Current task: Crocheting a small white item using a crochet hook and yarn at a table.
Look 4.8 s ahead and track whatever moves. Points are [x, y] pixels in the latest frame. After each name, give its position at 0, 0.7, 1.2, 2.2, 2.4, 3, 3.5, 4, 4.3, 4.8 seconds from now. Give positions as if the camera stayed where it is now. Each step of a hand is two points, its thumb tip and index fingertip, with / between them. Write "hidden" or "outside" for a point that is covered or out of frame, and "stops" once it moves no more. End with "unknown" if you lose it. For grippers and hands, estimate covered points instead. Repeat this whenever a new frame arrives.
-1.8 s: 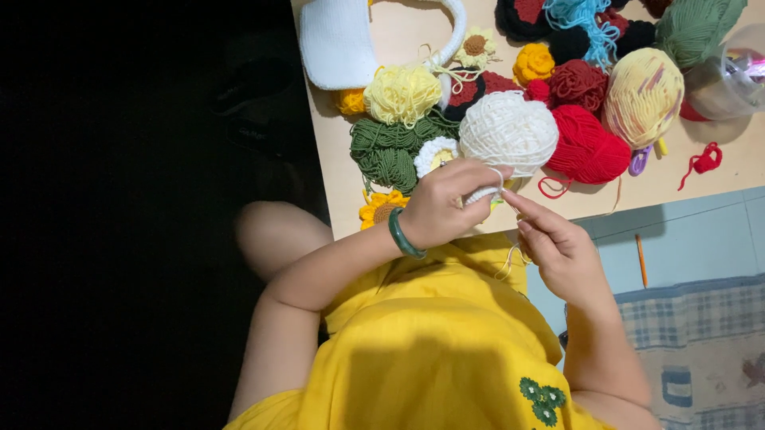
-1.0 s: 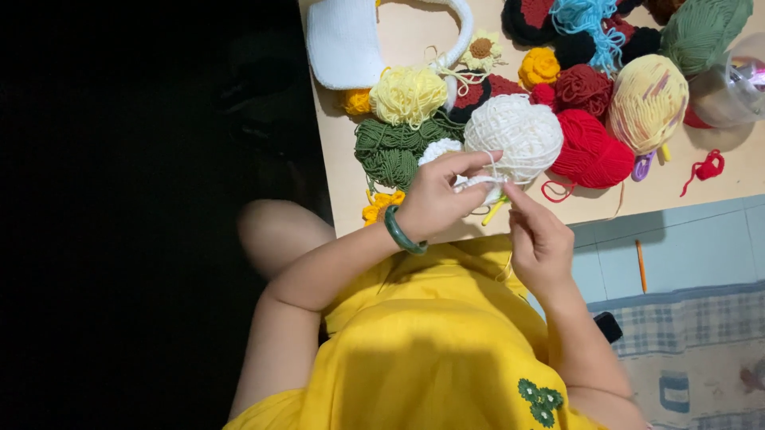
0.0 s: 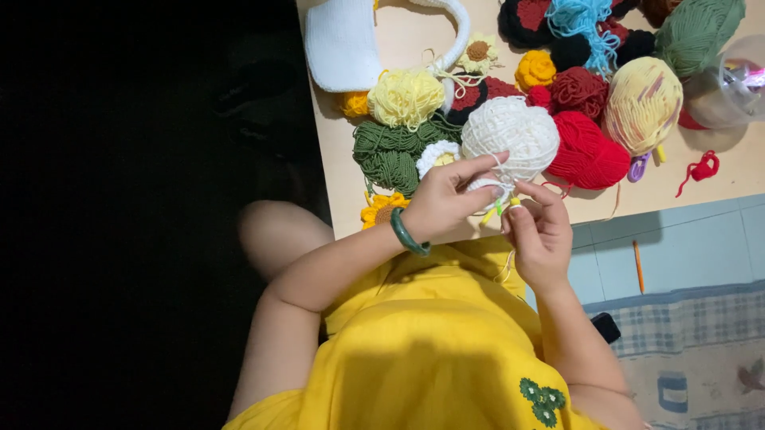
yellow-handled crochet hook: [514, 202] [532, 227] [518, 216] [515, 215] [507, 206] [516, 216] [515, 209] [516, 210] [526, 232] [525, 224]
left hand: [496, 194]/[500, 158] [492, 198]/[510, 173] [499, 208]/[511, 178] [498, 196]/[511, 194] [500, 185]/[506, 175] [494, 193]/[505, 172] [510, 199]/[517, 173] [493, 194]/[503, 169] [493, 201]/[508, 177] [502, 203]/[512, 182]
right hand: [518, 207]/[520, 186] [537, 233]/[523, 211] [526, 222]/[515, 191] [524, 221]/[509, 197] [515, 210]/[511, 184] [528, 227]/[508, 201] [522, 213]/[520, 182] [527, 224]/[515, 202] [532, 236]/[517, 214] [531, 230]/[519, 202]

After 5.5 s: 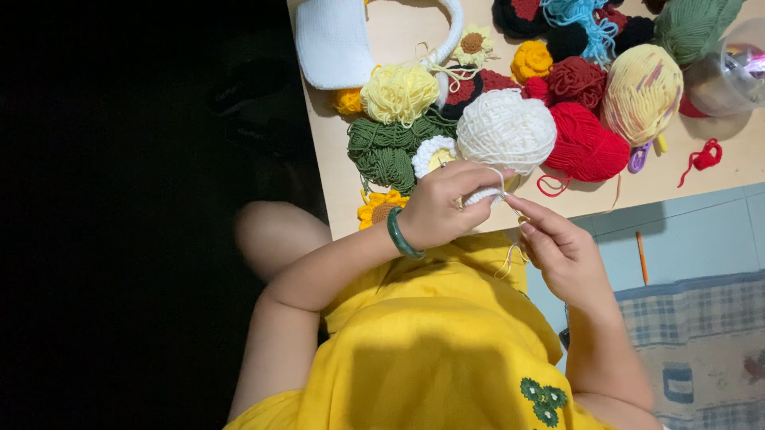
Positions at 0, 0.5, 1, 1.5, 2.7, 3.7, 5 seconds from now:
yellow-handled crochet hook: [520, 217] [508, 204] [511, 206] [514, 207] [522, 215] [522, 216] hidden
left hand: [495, 193]/[507, 180] [493, 182]/[502, 169] [485, 183]/[494, 154] [502, 189]/[514, 170] [503, 203]/[515, 175] [495, 195]/[512, 185] [490, 185]/[504, 154]
right hand: [529, 227]/[511, 197] [513, 209]/[508, 175] [524, 215]/[503, 190] [523, 213]/[512, 176] [528, 219]/[517, 188] [532, 227]/[513, 198] [528, 221]/[508, 194]

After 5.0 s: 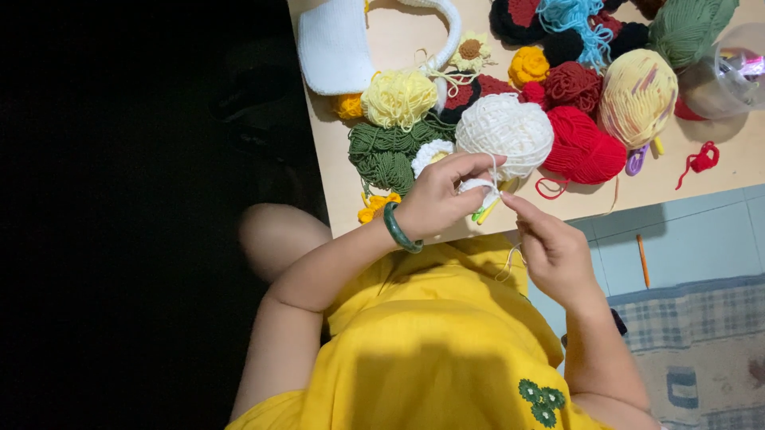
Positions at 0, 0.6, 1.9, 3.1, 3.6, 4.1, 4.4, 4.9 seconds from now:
yellow-handled crochet hook: hidden [514, 205] [523, 219] [509, 211] [514, 214] [519, 216] [513, 206] [516, 212]
left hand: [489, 188]/[502, 157] [505, 197]/[511, 166] [498, 201]/[513, 180] [501, 188]/[511, 183] [491, 191]/[501, 162] [497, 198]/[514, 179] [504, 198]/[512, 172] [493, 195]/[505, 163]
right hand: [528, 223]/[507, 197] [520, 210]/[518, 178] [531, 223]/[517, 197] [516, 216]/[507, 185] [520, 215]/[503, 193] [527, 221]/[514, 188] [522, 211]/[518, 178] [523, 220]/[512, 202]

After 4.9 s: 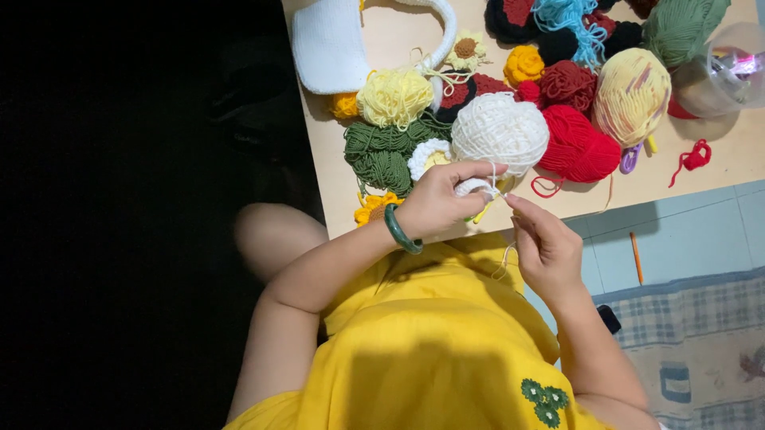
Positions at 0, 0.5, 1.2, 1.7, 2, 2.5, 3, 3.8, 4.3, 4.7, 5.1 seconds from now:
yellow-handled crochet hook: [513, 210] [522, 230] [520, 218] [524, 230] [520, 225] [507, 212] [506, 208] [521, 218] [511, 207] [514, 209] [509, 216]
small white crochet piece: [479, 188] [478, 191] [491, 202] [487, 209] [491, 204] [490, 199] [489, 194] [491, 198] [489, 194] [482, 190] [477, 191]
left hand: [490, 194]/[501, 162] [486, 201]/[507, 176] [493, 200]/[509, 178] [488, 203]/[511, 184] [492, 200]/[511, 191] [494, 189]/[507, 184] [491, 191]/[495, 159] [504, 199]/[515, 170] [498, 194]/[503, 157] [493, 194]/[500, 166] [484, 196]/[499, 176]
right hand: [519, 219]/[508, 200] [529, 235]/[513, 214] [528, 224]/[513, 197] [532, 239]/[508, 212] [533, 234]/[507, 206] [515, 218]/[503, 192] [509, 210]/[507, 190] [528, 221]/[517, 191] [515, 211]/[514, 179] [521, 219]/[513, 195] [524, 229]/[507, 207]

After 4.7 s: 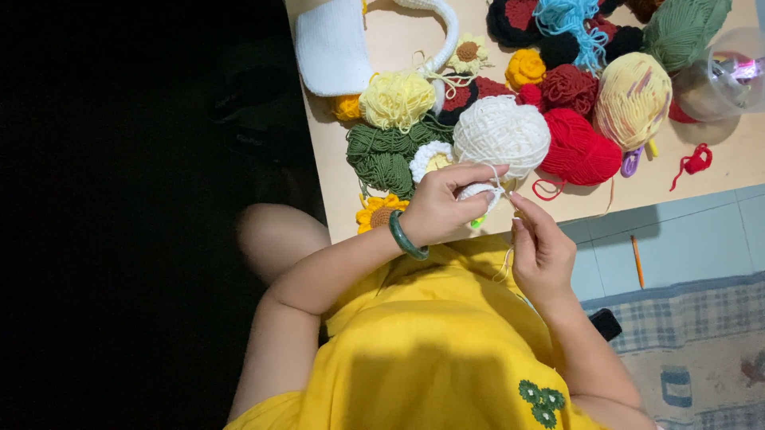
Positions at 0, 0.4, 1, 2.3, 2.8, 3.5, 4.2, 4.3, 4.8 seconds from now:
small white crochet piece: [483, 192] [478, 193] [489, 205] [490, 194] [482, 194] [496, 197] [479, 193] [478, 194] [489, 209]
left hand: [494, 196]/[501, 168] [485, 197]/[499, 178] [499, 206]/[509, 184] [504, 195]/[507, 175] [489, 202]/[502, 185] [506, 199]/[513, 182] [491, 206]/[508, 174] [490, 208]/[509, 179] [505, 222]/[516, 193]
right hand: [522, 221]/[514, 197] [524, 231]/[508, 209] [523, 230]/[511, 197] [517, 208]/[515, 189] [531, 229]/[510, 202] [521, 217]/[517, 188] [526, 229]/[514, 210] [526, 233]/[513, 215] [528, 231]/[515, 202]

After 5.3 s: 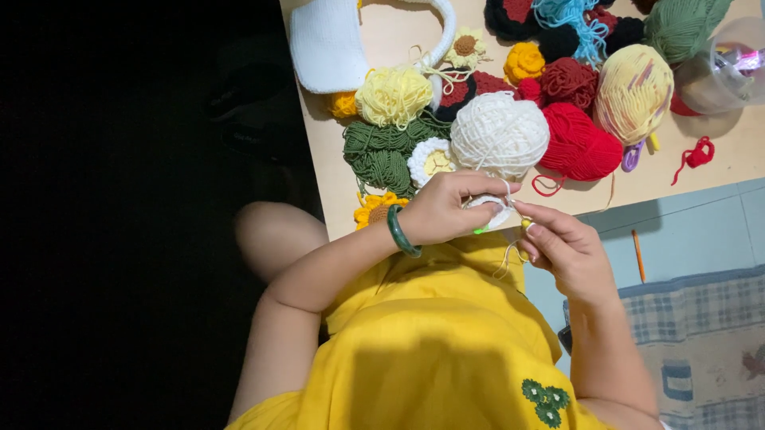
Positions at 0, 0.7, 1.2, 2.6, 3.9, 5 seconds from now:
yellow-handled crochet hook: [526, 223] [525, 224] [515, 213] [515, 214] [515, 210] [522, 218]
small white crochet piece: [493, 207] [497, 207] hidden [485, 191] [480, 188] [488, 198]
left hand: [499, 206]/[511, 192] [497, 201]/[511, 193] [507, 191]/[519, 185] [491, 192]/[505, 173] [493, 200]/[508, 170] [502, 212]/[513, 189]
right hand: [532, 229]/[516, 202] [541, 235]/[513, 203] [523, 218]/[508, 192] [520, 218]/[508, 184] [527, 223]/[515, 207] [531, 223]/[519, 197]

